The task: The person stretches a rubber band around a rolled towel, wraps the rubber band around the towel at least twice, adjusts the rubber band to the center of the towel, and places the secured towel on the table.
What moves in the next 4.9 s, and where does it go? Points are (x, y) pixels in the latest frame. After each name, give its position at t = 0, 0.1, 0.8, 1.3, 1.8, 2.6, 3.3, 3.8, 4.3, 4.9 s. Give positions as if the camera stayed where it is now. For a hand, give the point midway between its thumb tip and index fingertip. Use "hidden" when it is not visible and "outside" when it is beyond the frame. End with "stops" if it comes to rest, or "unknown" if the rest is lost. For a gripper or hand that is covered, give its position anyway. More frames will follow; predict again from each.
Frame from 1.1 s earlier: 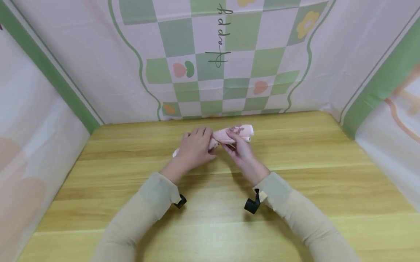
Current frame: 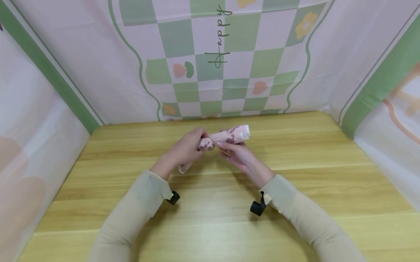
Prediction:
rolled pink towel: (214, 141) (214, 141) (216, 143) (217, 144) (218, 145) (219, 145) (220, 148) (221, 153) (223, 156) (226, 155)
thin brown rubber band: (213, 140) (213, 141) (216, 143) (219, 143) (221, 145) (220, 145) (221, 149) (223, 153) (225, 155) (229, 154)
left hand: (214, 145) (215, 146) (215, 147) (212, 149) (212, 145) (222, 142) (229, 145) (229, 152) (229, 154) (232, 154)

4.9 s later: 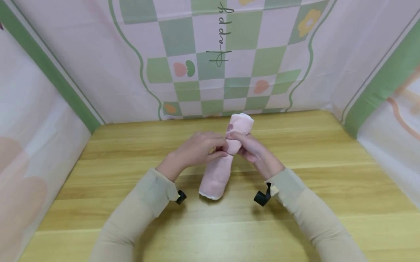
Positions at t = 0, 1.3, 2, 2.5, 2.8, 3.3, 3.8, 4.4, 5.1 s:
rolled pink towel: (228, 155) (226, 141) (220, 140) (216, 141) (213, 144) (214, 146) (213, 146) (210, 155) (209, 159)
thin brown rubber band: (230, 154) (225, 140) (218, 141) (212, 143) (210, 145) (212, 146) (212, 146) (208, 156) (209, 159)
left hand: (234, 154) (231, 141) (222, 145) (214, 146) (210, 147) (205, 147) (204, 148) (198, 156) (193, 156)
right hand: (236, 133) (244, 127) (239, 129) (246, 129) (245, 130) (248, 132) (248, 140) (245, 154) (244, 155)

